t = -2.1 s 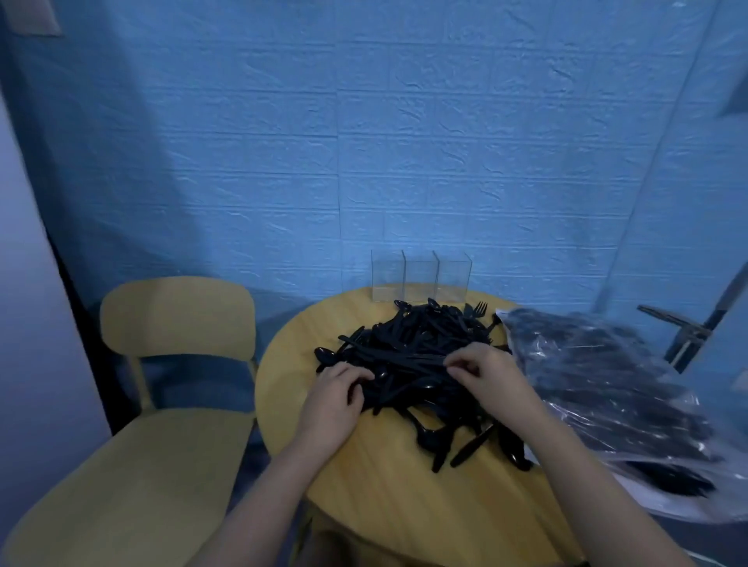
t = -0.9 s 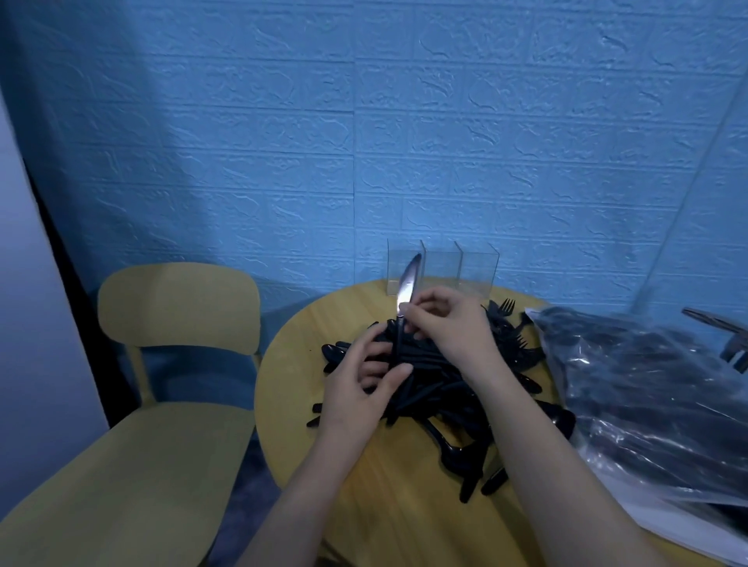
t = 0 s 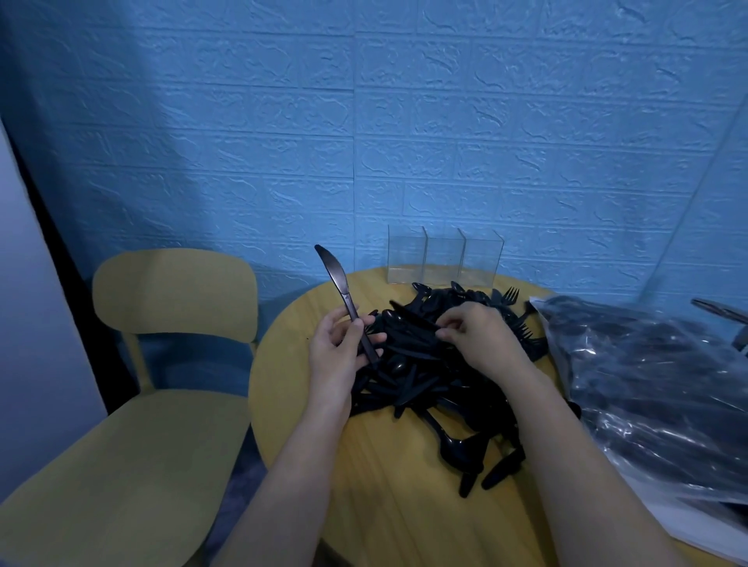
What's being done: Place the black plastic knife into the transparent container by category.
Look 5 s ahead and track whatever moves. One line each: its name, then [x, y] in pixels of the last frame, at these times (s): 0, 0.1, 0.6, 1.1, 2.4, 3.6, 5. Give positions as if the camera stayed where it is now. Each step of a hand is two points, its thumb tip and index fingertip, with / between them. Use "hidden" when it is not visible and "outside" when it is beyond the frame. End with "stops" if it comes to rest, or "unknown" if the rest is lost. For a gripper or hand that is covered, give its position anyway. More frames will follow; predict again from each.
bunch of black plastic knives: [349, 304] [350, 305] [390, 308] [383, 297] [355, 301] [374, 307] [404, 321]
black plastic knife: hidden [444, 294] [424, 304] [445, 296] hidden hidden hidden
left hand: [358, 318]/[358, 307] [359, 319]/[359, 309] [395, 330]/[400, 318] [383, 324]/[387, 308] [351, 328]/[363, 307] [369, 324]/[386, 312] [395, 331]/[420, 325]
right hand: [439, 327]/[436, 323] [446, 300]/[446, 300] [415, 306]/[418, 301] [424, 308]/[434, 311] [457, 307]/[463, 311] [445, 326]/[449, 329] [398, 309]/[414, 319]

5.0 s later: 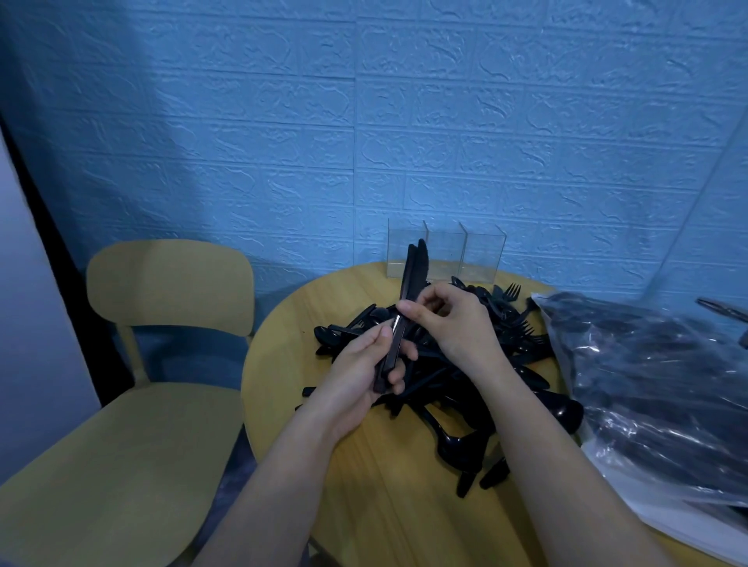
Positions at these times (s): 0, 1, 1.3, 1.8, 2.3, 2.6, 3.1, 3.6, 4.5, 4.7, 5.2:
bunch of black plastic knives: [402, 314] [327, 295] [327, 292] [374, 270] [424, 290] [391, 290] [341, 276] [328, 262] [348, 238] [368, 229] [388, 238]
black plastic knife: hidden hidden [432, 298] [529, 261] [444, 278] hidden hidden hidden hidden hidden hidden
black plastic knife: hidden hidden hidden hidden hidden hidden hidden hidden [419, 230] [413, 216] [413, 232]
left hand: [393, 324]/[419, 318] [335, 310]/[344, 294] [335, 313]/[343, 297] [380, 301]/[395, 292] [411, 311]/[436, 306] [385, 311]/[407, 304] [340, 294]/[355, 290] [329, 275]/[342, 272] [348, 253]/[360, 249] [366, 247]/[382, 241] [386, 263]/[411, 268]
right hand: [396, 302]/[413, 312] [422, 337]/[419, 340] [463, 290]/[455, 288] [536, 247]/[539, 251] [450, 228]/[466, 232] [409, 219]/[426, 228] [424, 289]/[421, 287] [410, 297]/[408, 297] [414, 218]/[413, 218] [416, 200]/[416, 194] [425, 195]/[408, 200]

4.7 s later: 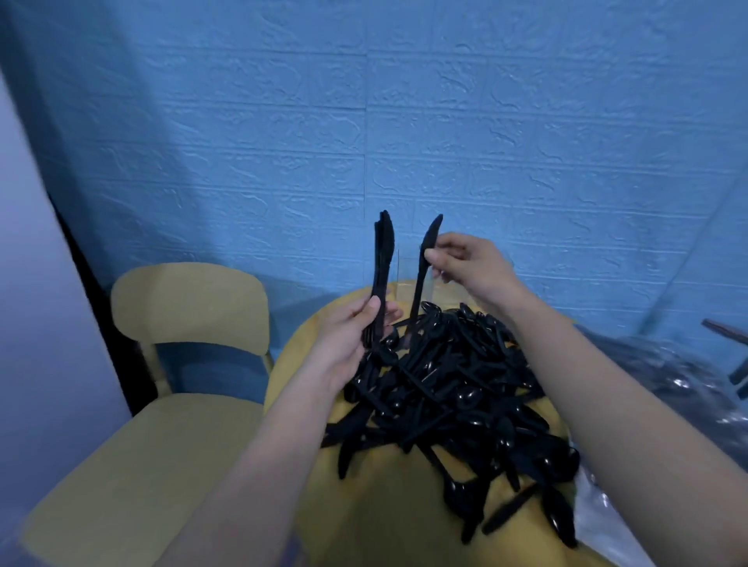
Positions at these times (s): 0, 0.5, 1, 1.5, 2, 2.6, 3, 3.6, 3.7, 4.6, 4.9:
bunch of black plastic knives: [380, 281] [400, 305] [376, 302] [333, 301] [326, 305] [369, 300] [386, 300] [400, 291] [407, 290] [435, 211] [413, 234]
black plastic knife: [423, 271] [423, 300] hidden hidden hidden hidden hidden hidden hidden hidden hidden
black plastic knife: hidden hidden hidden hidden hidden [419, 286] [397, 299] hidden hidden hidden hidden
left hand: [378, 299]/[394, 292] [398, 333]/[421, 334] [373, 328]/[391, 321] [339, 315]/[350, 312] [332, 320]/[341, 314] [372, 319]/[382, 312] [392, 320]/[403, 313] [403, 311]/[412, 302] [408, 309]/[418, 303] [401, 246]/[404, 240] [393, 261]/[401, 258]
right hand: [426, 255]/[426, 251] [435, 267]/[419, 270] [387, 272]/[408, 280] [428, 318]/[413, 319] [425, 317]/[421, 319] [421, 291]/[421, 291] [396, 296]/[403, 299] [404, 286]/[416, 283] [410, 278]/[417, 282] [430, 209]/[434, 208] [408, 232]/[414, 227]

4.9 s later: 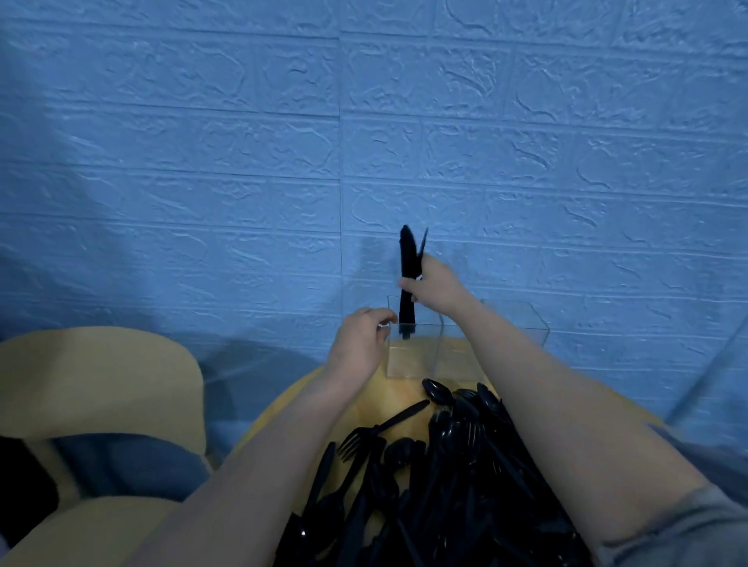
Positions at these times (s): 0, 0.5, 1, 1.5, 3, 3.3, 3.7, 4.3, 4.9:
bunch of black plastic knives: [408, 282] [402, 316] [407, 324] stops
bunch of black plastic knives: hidden hidden hidden hidden [224, 488] [228, 488] [252, 491] [262, 502] [293, 507]
left hand: [382, 324]/[393, 317] [377, 339]/[387, 316] [321, 485]/[332, 469] [293, 555]/[305, 516] [234, 529]/[251, 507] [239, 526]/[255, 504] [261, 529]/[277, 511] [272, 539]/[289, 519] [301, 543]/[321, 515]
right hand: [402, 281]/[409, 273] [390, 306]/[410, 282] [358, 487]/[343, 479] [370, 496]/[356, 491] [358, 462]/[353, 444] [337, 492]/[335, 479] [351, 550]/[361, 519] [377, 452]/[380, 444] [494, 369]/[489, 347]

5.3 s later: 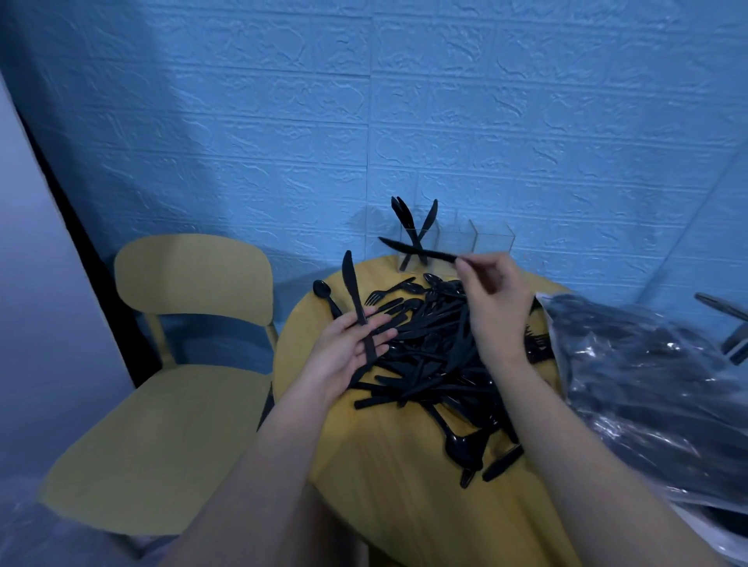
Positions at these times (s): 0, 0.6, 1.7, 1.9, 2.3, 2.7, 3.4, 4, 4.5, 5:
bunch of black plastic knives: [358, 306] [377, 312] [380, 330] [379, 333] [381, 341] [369, 338] [391, 361] [378, 369] [308, 353] [296, 355]
left hand: [373, 321]/[380, 309] [391, 333]/[390, 315] [381, 341]/[387, 332] [376, 346]/[380, 330] [378, 362]/[383, 346] [367, 360]/[371, 344] [390, 382]/[403, 362] [372, 379]/[391, 367] [308, 374]/[313, 352] [293, 377]/[301, 355]
right hand: [459, 263]/[464, 257] [401, 357]/[401, 348] [382, 367]/[375, 345] [435, 324]/[424, 317] [472, 317]/[450, 314] [465, 302]/[461, 299] [395, 370]/[391, 371] [375, 374]/[377, 380] [375, 340]/[368, 336] [361, 344]/[356, 329]

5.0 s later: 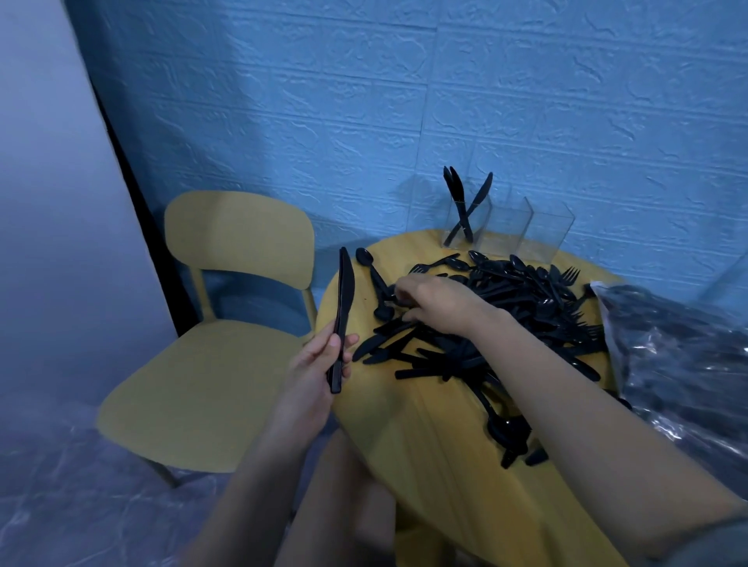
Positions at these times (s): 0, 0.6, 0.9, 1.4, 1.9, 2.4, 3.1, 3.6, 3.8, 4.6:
bunch of black plastic knives: [341, 319] [353, 317] [363, 318] [386, 309] [386, 304] [389, 315] [362, 316] [355, 314] [355, 315] [361, 307]
black plastic knife: hidden [402, 312] [453, 267] [473, 261] [400, 288] hidden hidden hidden hidden hidden
black plastic knife: hidden hidden hidden hidden hidden hidden hidden hidden [394, 337] [398, 286]
left hand: [338, 340]/[345, 319] [349, 337]/[356, 315] [360, 337]/[366, 317] [382, 330]/[388, 311] [382, 323]/[389, 304] [390, 338]/[399, 320] [361, 338]/[370, 319] [354, 338]/[361, 318] [355, 337]/[362, 318] [360, 330]/[368, 309]
right hand: [404, 316]/[399, 300] [420, 314]/[417, 311] [450, 280]/[445, 284] [460, 279]/[460, 292] [393, 303]/[403, 322] [372, 315]/[398, 332] [404, 291]/[397, 287] [385, 334]/[383, 320] [390, 344]/[380, 330] [405, 258]/[408, 251]

